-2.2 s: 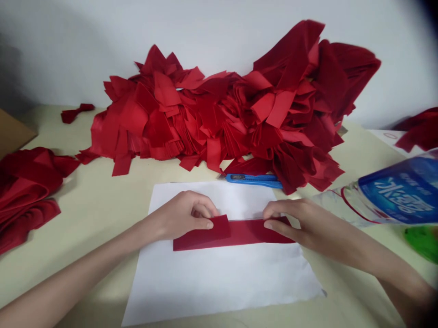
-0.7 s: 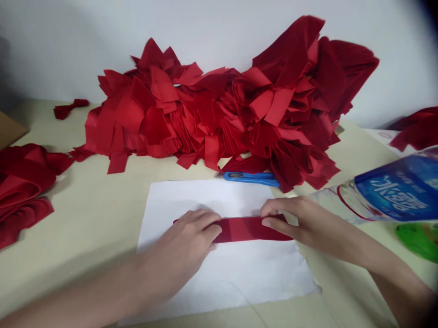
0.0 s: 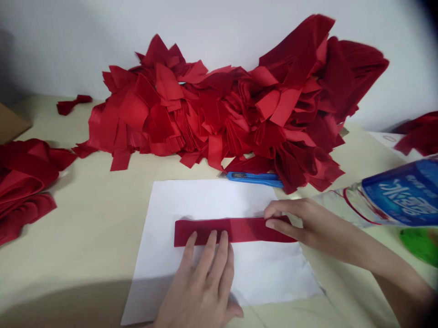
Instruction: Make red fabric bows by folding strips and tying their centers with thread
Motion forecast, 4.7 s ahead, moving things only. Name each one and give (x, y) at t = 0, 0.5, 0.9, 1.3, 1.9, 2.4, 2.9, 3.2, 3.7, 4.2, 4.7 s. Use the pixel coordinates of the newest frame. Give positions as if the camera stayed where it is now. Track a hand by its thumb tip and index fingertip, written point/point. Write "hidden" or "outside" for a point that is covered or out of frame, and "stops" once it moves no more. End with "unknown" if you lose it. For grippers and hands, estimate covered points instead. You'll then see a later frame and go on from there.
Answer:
red fabric strip: (234, 231) (236, 231) (237, 230) (225, 229) (221, 232) (225, 233) (224, 230) (224, 231) (224, 229) (227, 228) (224, 232)
left hand: (244, 305)/(234, 247) (247, 311)/(235, 248) (246, 316)/(236, 250) (249, 313)/(236, 250) (246, 310)/(236, 257) (243, 313)/(235, 255) (244, 311)/(236, 255) (246, 310)/(236, 255) (246, 303)/(235, 255) (222, 245)/(230, 239) (211, 213)/(225, 218)
right hand: (266, 221)/(266, 228) (266, 222)/(267, 230) (271, 220)/(271, 225) (240, 215)/(240, 223) (233, 222)/(233, 231) (290, 229)/(280, 222) (282, 239)/(271, 230) (279, 237)/(270, 230) (241, 246)/(233, 245) (235, 244)/(230, 243) (235, 241)/(231, 243)

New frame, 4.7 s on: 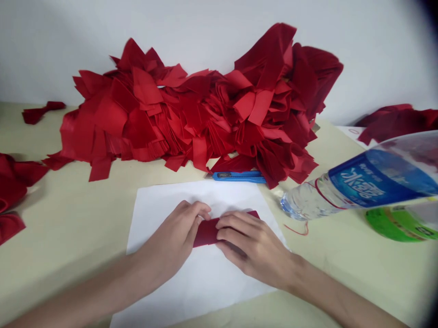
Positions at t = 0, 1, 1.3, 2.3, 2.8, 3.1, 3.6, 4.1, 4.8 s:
red fabric strip: (210, 231) (213, 233) (215, 233) (216, 229) (216, 236) (215, 237) (215, 236) (216, 239) (213, 235)
left hand: (196, 214)/(211, 218) (202, 221)/(214, 224) (208, 220)/(212, 226) (204, 242)/(212, 240) (207, 236)/(213, 250) (206, 235)/(213, 250) (203, 227)/(205, 242) (202, 227)/(204, 235) (197, 244)/(208, 250)
right hand: (222, 240)/(218, 242) (220, 219)/(222, 227) (219, 222)/(223, 230) (235, 239)/(236, 227) (221, 240)/(218, 248) (226, 235)/(220, 243) (227, 231)/(219, 239) (225, 230)/(221, 226) (226, 249)/(220, 248)

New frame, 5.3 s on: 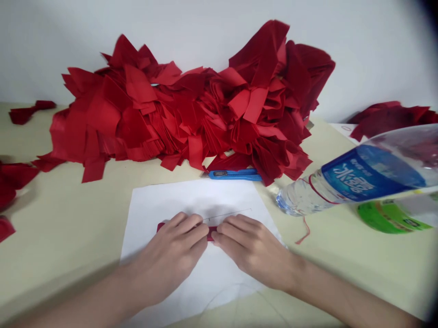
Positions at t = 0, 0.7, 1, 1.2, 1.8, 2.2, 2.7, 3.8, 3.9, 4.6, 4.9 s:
left hand: (194, 242)/(198, 250) (202, 238)/(201, 244) (198, 240)/(200, 245) (206, 233)/(203, 247) (206, 222)/(202, 240) (204, 226)/(205, 233) (203, 243)/(208, 240) (207, 230)/(208, 234) (206, 228)/(208, 232) (204, 230)/(209, 228) (226, 294)/(231, 282)
right hand: (220, 241)/(218, 242) (217, 234)/(218, 235) (216, 234)/(220, 235) (220, 234)/(219, 235) (215, 224)/(216, 227) (218, 226)/(220, 226) (222, 236)/(227, 241) (217, 230)/(216, 228) (217, 229)/(216, 227) (214, 228)/(214, 227) (216, 220)/(213, 223)

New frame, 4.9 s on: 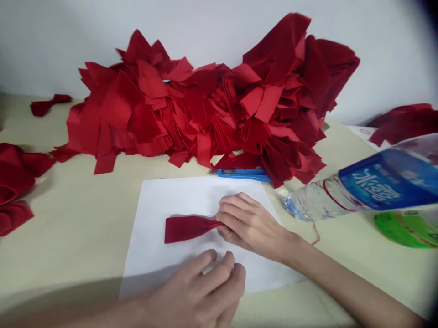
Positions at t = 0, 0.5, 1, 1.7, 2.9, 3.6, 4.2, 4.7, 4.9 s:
red fabric strip: (214, 224) (219, 222) (214, 223) (217, 222) (217, 223) (218, 223) (226, 223) (233, 229) (232, 224)
thin red thread: (318, 238) (318, 238) (318, 238) (318, 238) (318, 238) (318, 238) (311, 248) (241, 231) (236, 224)
left hand: (231, 295)/(236, 283) (212, 235)/(218, 235) (207, 220)/(212, 233) (211, 220)/(218, 231) (211, 220)/(216, 234) (212, 221)/(215, 236) (230, 227)/(227, 235) (235, 224)/(242, 231) (235, 224)/(242, 231)
right hand: (223, 220)/(219, 222) (220, 221)/(218, 222) (220, 222)/(217, 222) (275, 191)/(256, 189) (259, 207)/(257, 212) (319, 232)/(303, 228) (320, 252)/(311, 251) (248, 226)/(245, 237) (239, 223)/(236, 231)

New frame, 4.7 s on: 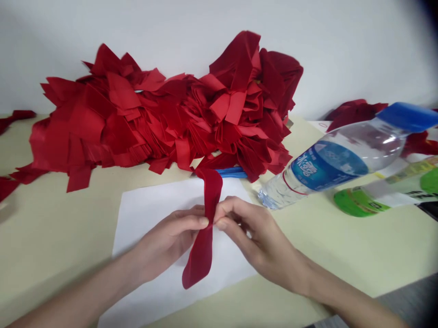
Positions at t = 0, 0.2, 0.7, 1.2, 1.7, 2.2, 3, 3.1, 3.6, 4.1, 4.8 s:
red fabric strip: (209, 223) (208, 219) (210, 223) (213, 226) (211, 227) (208, 221) (216, 242) (218, 247) (238, 296) (212, 263) (212, 229)
left hand: (211, 219)/(218, 224) (212, 218)/(217, 224) (213, 221)/(208, 235) (216, 227)/(206, 240) (215, 228)/(209, 231) (212, 216)/(210, 225) (218, 242)/(220, 239) (220, 248)/(222, 243) (232, 310)/(246, 315) (222, 251)/(214, 264) (216, 225)/(223, 233)
right hand: (220, 218)/(219, 228) (214, 217)/(213, 224) (212, 220)/(225, 218) (212, 226)/(224, 214) (213, 230)/(223, 220) (213, 217)/(219, 209) (222, 232)/(233, 236) (222, 233)/(232, 238) (236, 279)/(231, 271) (226, 245)/(231, 261) (235, 231)/(228, 241)

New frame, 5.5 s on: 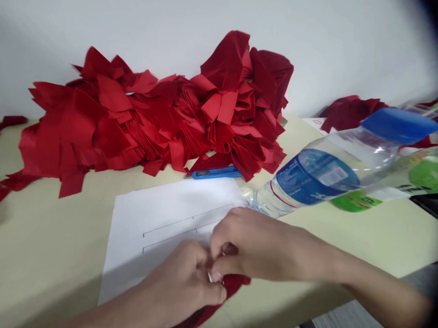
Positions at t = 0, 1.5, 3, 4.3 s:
red fabric strip: (226, 292) (212, 240) (205, 236) (204, 229)
clear water bottle with blue label: (323, 174) hidden (318, 180) (319, 186)
left hand: (222, 289)/(214, 295) (212, 233)/(219, 232) (201, 237)/(194, 221) (203, 227)/(192, 212)

